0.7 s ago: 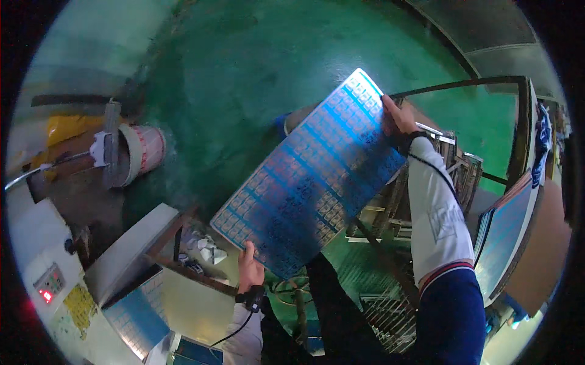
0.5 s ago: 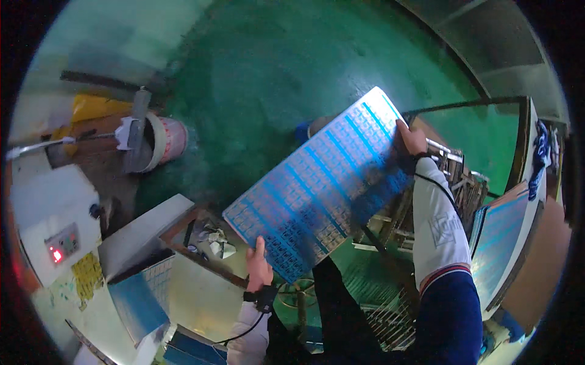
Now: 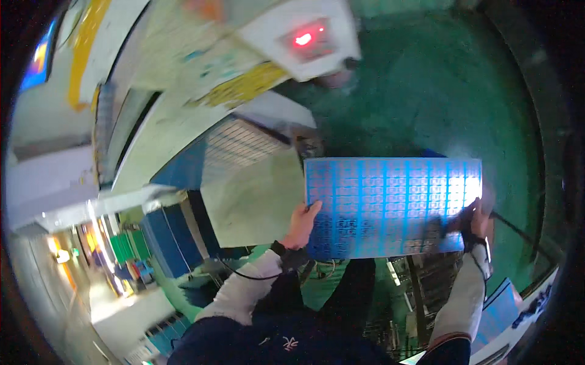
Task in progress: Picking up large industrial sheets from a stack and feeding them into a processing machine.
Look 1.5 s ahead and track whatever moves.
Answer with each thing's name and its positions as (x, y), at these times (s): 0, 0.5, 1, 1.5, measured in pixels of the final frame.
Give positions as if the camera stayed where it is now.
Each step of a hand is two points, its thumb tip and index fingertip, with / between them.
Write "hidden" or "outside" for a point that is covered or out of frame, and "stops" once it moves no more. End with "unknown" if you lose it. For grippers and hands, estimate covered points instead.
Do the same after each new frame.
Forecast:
large blue printed circuit board sheet: (393, 207) (276, 224) (245, 206) (208, 160)
left hand: (316, 205)/(315, 208) (209, 227)/(211, 232) (189, 213)/(192, 216) (150, 190)/(164, 190)
right hand: (476, 201)/(477, 211) (351, 197)/(357, 211) (304, 185)/(310, 184) (264, 133)/(270, 130)

